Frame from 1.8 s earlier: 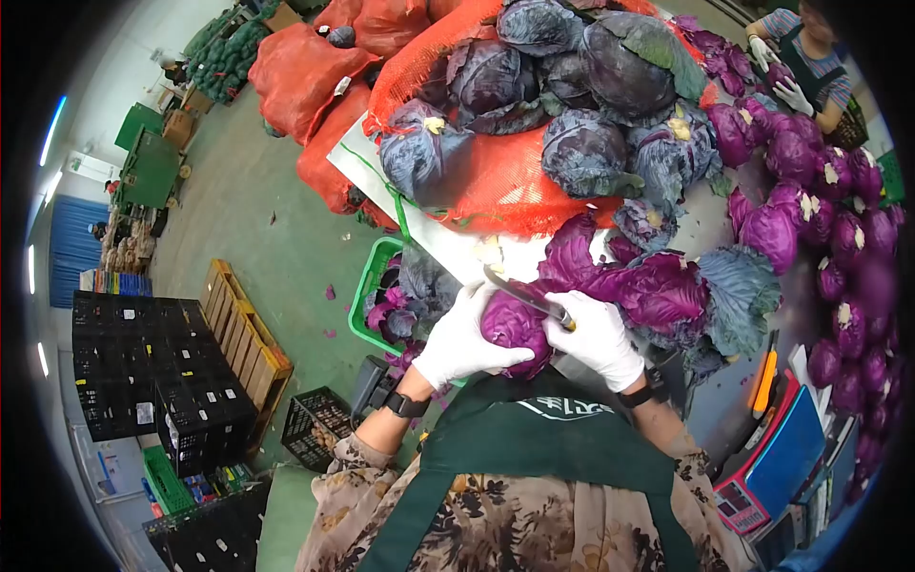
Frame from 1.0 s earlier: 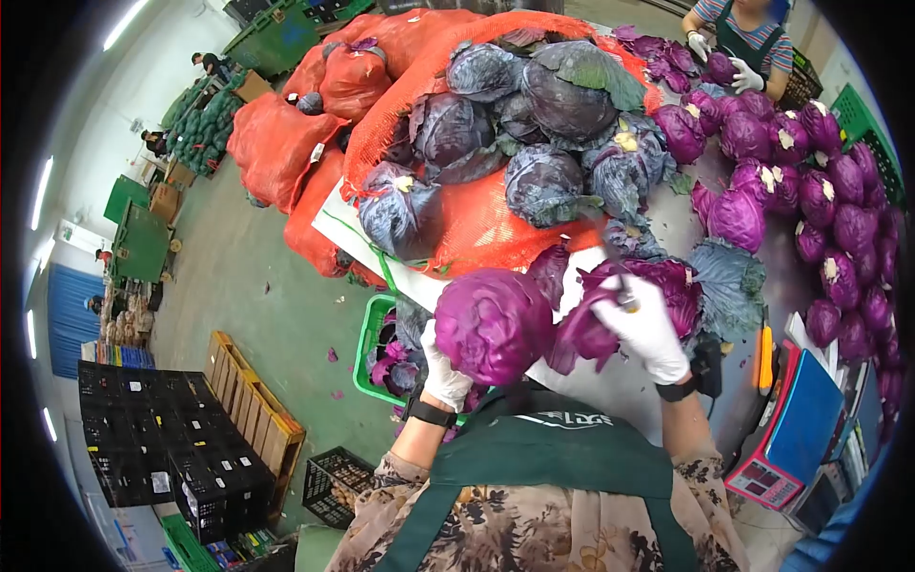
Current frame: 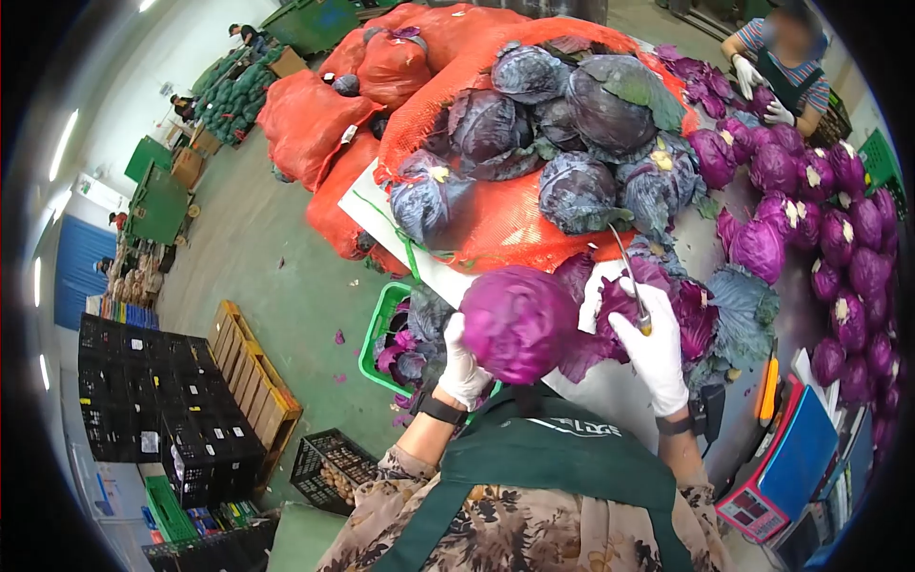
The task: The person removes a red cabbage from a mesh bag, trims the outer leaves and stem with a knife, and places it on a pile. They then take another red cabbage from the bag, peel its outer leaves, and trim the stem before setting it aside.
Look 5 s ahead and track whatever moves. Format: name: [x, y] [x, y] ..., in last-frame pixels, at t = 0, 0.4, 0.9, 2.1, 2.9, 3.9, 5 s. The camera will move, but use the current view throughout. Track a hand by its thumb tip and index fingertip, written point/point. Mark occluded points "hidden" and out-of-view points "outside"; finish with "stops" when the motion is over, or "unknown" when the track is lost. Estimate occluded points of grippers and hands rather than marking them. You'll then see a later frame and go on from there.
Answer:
curved knife with yellow handle: [632, 279] [580, 311] [610, 301] [586, 310] [625, 275] [561, 322] [604, 287]
bright purple cabbage: [518, 325] [547, 340] [558, 334] [586, 313] [553, 332] [534, 327] [543, 319]
left hand: [456, 312]/[492, 296] [555, 369]/[532, 297] [569, 377]/[529, 311] [596, 354]/[559, 276] [561, 355]/[533, 292] [532, 318]/[528, 293] [500, 303]/[528, 309]
right hand: [615, 319]/[628, 282] [563, 363]/[581, 312] [597, 343]/[601, 315] [604, 337]/[613, 298] [631, 304]/[628, 288] [565, 344]/[568, 312] [591, 333]/[606, 292]

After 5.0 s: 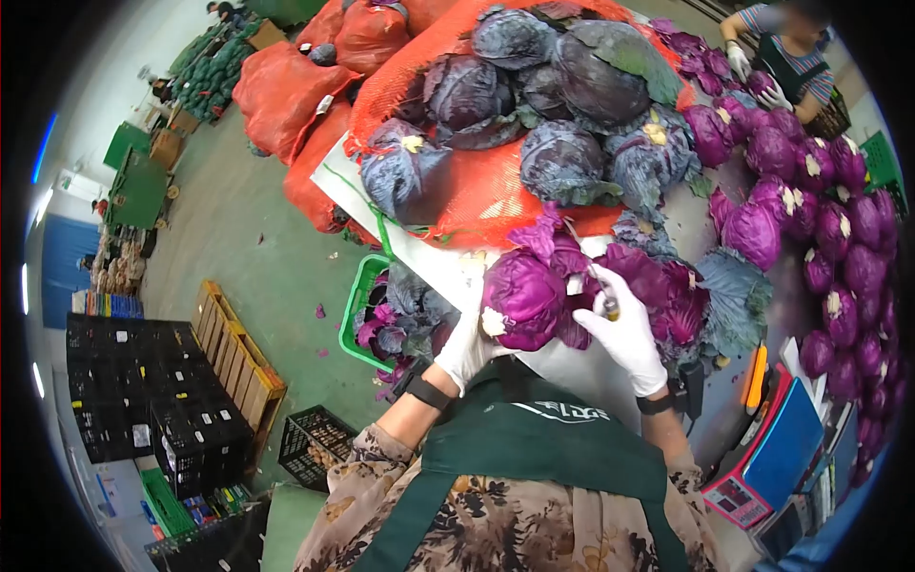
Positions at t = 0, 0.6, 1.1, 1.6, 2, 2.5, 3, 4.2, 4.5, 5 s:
curved knife with yellow handle: [589, 267] [611, 299] [568, 269] [557, 293] [567, 268] [559, 284] [561, 284] hidden hidden [541, 295]
bright purple cabbage: [523, 299] [534, 299] [534, 269] [502, 316] [525, 303] [555, 276] [559, 273] [546, 284] stops
left hand: [477, 282]/[508, 287] [493, 308]/[546, 318] [526, 303]/[506, 228] [506, 355]/[465, 293] [519, 356]/[500, 266] [572, 324]/[527, 235] [565, 318]/[531, 239] [549, 323]/[514, 245] [555, 329]/[528, 255] [556, 322]/[527, 253]
right hand: [574, 317]/[591, 273] [584, 311]/[607, 268] [577, 301]/[579, 266] [545, 333]/[557, 288] [572, 305]/[569, 284] [575, 321]/[593, 277] [568, 317]/[594, 270] [636, 254]/[629, 247] [671, 268]/[682, 241] [564, 327]/[585, 271]

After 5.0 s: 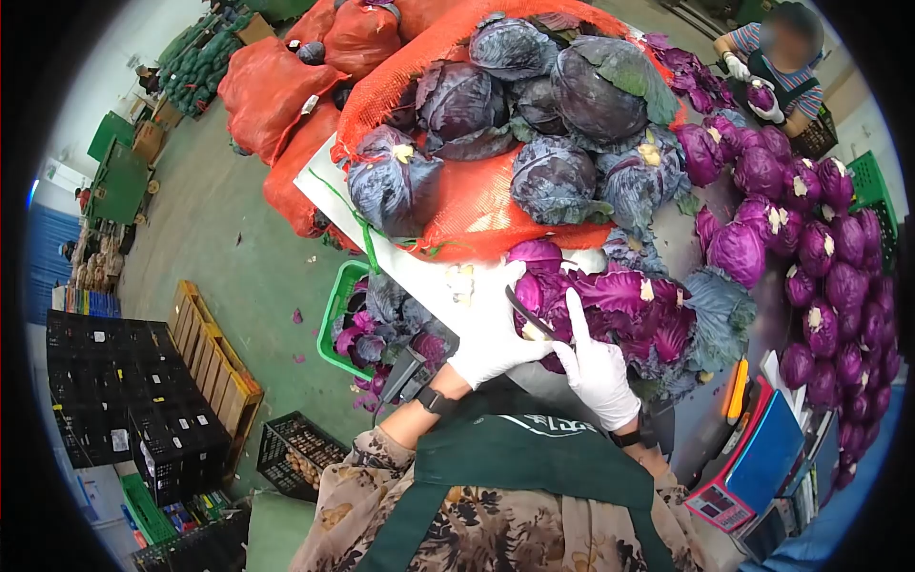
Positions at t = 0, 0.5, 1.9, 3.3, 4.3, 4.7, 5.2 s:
curved knife with yellow handle: [532, 315] [564, 294] [627, 256] [562, 276] [589, 272] [590, 274] [654, 302]
bright purple cabbage: [540, 309] [550, 315] [558, 328] [513, 353] [521, 336] [524, 344] [511, 308]
left hand: [546, 341]/[519, 271] [556, 343]/[527, 270] [553, 365]/[548, 292] [518, 403]/[494, 316] [493, 386]/[485, 262] [494, 394]/[493, 269] [485, 343]/[473, 243]
right hand: [554, 347]/[577, 292] [576, 324]/[590, 279] [615, 270]/[620, 271] [571, 302]/[579, 302] [567, 358]/[566, 279] [568, 351]/[568, 290] [617, 368]/[622, 344]

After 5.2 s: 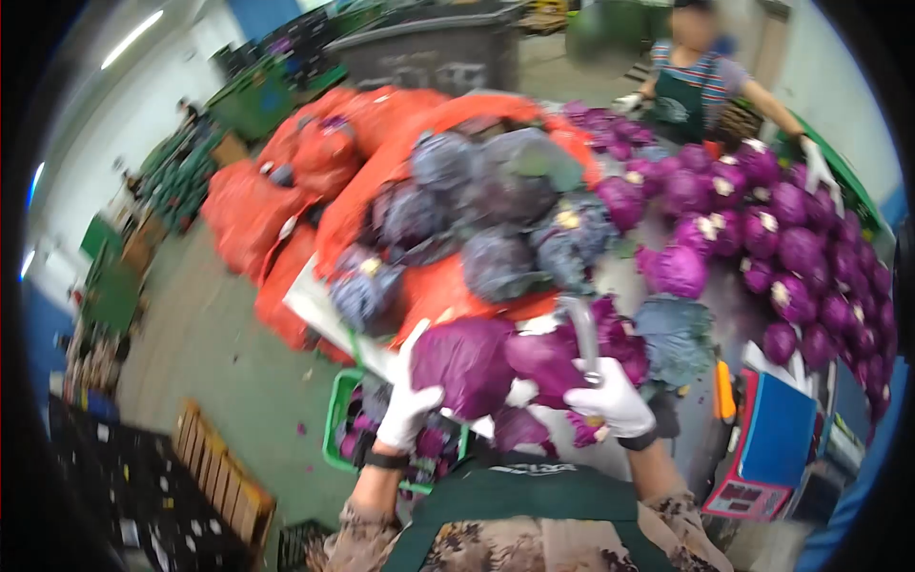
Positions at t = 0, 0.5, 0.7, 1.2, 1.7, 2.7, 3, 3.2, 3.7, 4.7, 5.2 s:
curved knife with yellow handle: [583, 336] [529, 317] [538, 312] [550, 314] [547, 326] [538, 327] [550, 388] [563, 409] [682, 476] [787, 561] [785, 553]
bright purple cabbage: [463, 368] [462, 353] [469, 357] [479, 370] [479, 368] [435, 350] [442, 357] [455, 348] [673, 304] [878, 345] [881, 333]
left hand: [443, 393]/[429, 327] [441, 385]/[421, 323] [435, 388]/[429, 337] [445, 397]/[441, 338] [463, 402]/[441, 321] [375, 361]/[435, 338] [472, 405]/[467, 379] [473, 394]/[476, 371] [642, 261]/[664, 277] [887, 326]/[872, 334] unknown
right hand: [565, 397]/[567, 378] [516, 383]/[520, 316] [517, 378]/[524, 331] [529, 375]/[532, 341] [529, 386]/[532, 341] [524, 377]/[524, 339] [535, 424]/[521, 403] [561, 447]/[538, 443] [662, 492]/[646, 485] outside/[766, 569] unknown

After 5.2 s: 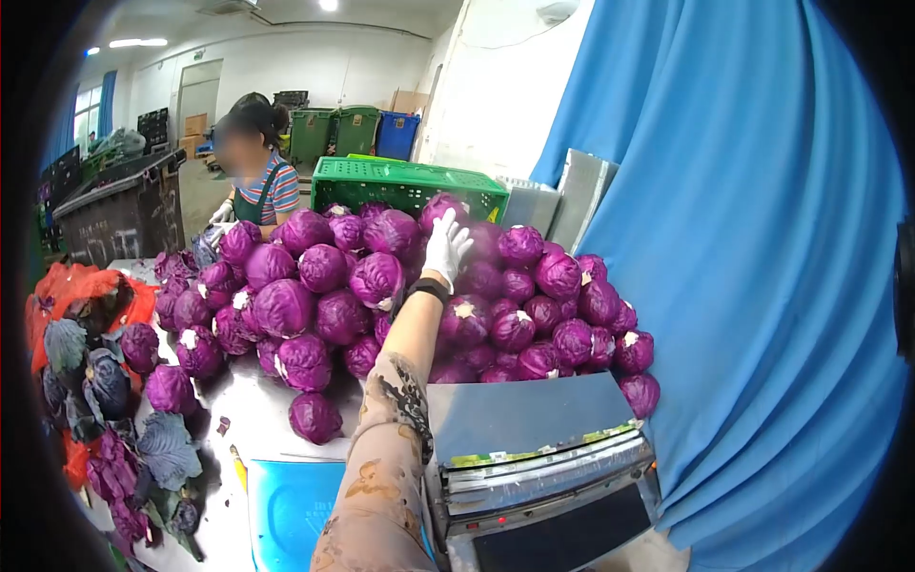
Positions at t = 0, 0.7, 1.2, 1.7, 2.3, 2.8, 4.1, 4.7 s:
curved knife with yellow handle: outside outside outside hidden hidden hidden [79, 352] [75, 350]
bright purple cabbage: [365, 329] [240, 305] [240, 305] hidden hidden hidden hidden hidden

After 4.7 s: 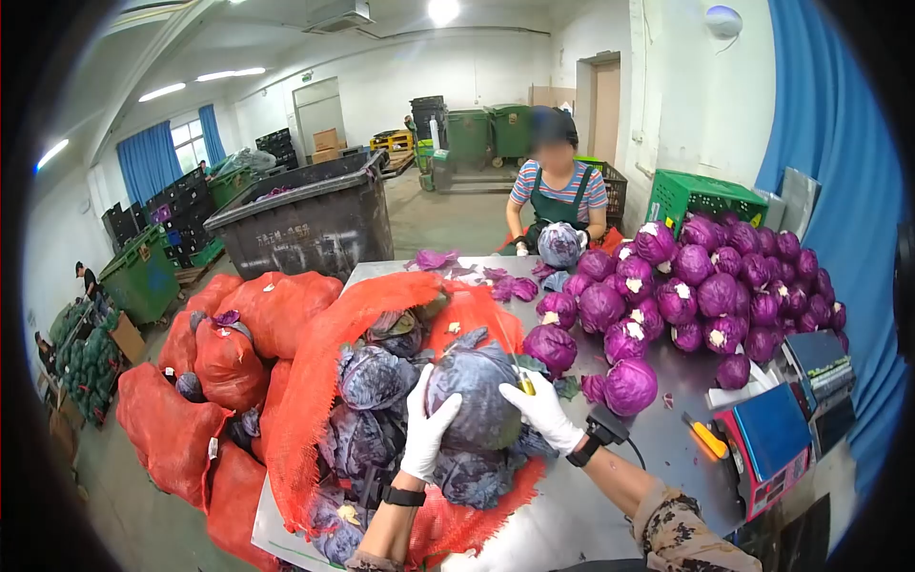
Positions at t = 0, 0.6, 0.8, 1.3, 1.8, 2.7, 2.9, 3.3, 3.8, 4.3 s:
curved knife with yellow handle: [525, 380] [602, 501] [614, 505] [641, 497] [604, 456] [663, 473] [645, 513] [638, 502] [630, 497] [639, 496]
large dark leafy cabbage: [475, 399] [567, 508] [571, 518] [575, 527] [610, 522] [601, 526] [594, 525] [613, 519] [615, 510] [614, 505]
left hand: [459, 400]/[433, 366] [574, 527]/[570, 483] [585, 543]/[580, 501] [561, 529]/[539, 503] [635, 538]/[611, 486] [614, 541]/[584, 496] [610, 535]/[574, 494] [626, 529]/[610, 488] [626, 517]/[618, 476] [641, 508]/[628, 475]
right hand: [500, 388]/[506, 374] [588, 520]/[590, 523] [604, 524]/[601, 521] [630, 510]/[629, 500] [614, 482]/[612, 453] [674, 489]/[670, 485] [665, 527]/[664, 524] [652, 520]/[658, 513] [645, 513]/[654, 505] [653, 509]/[658, 504]

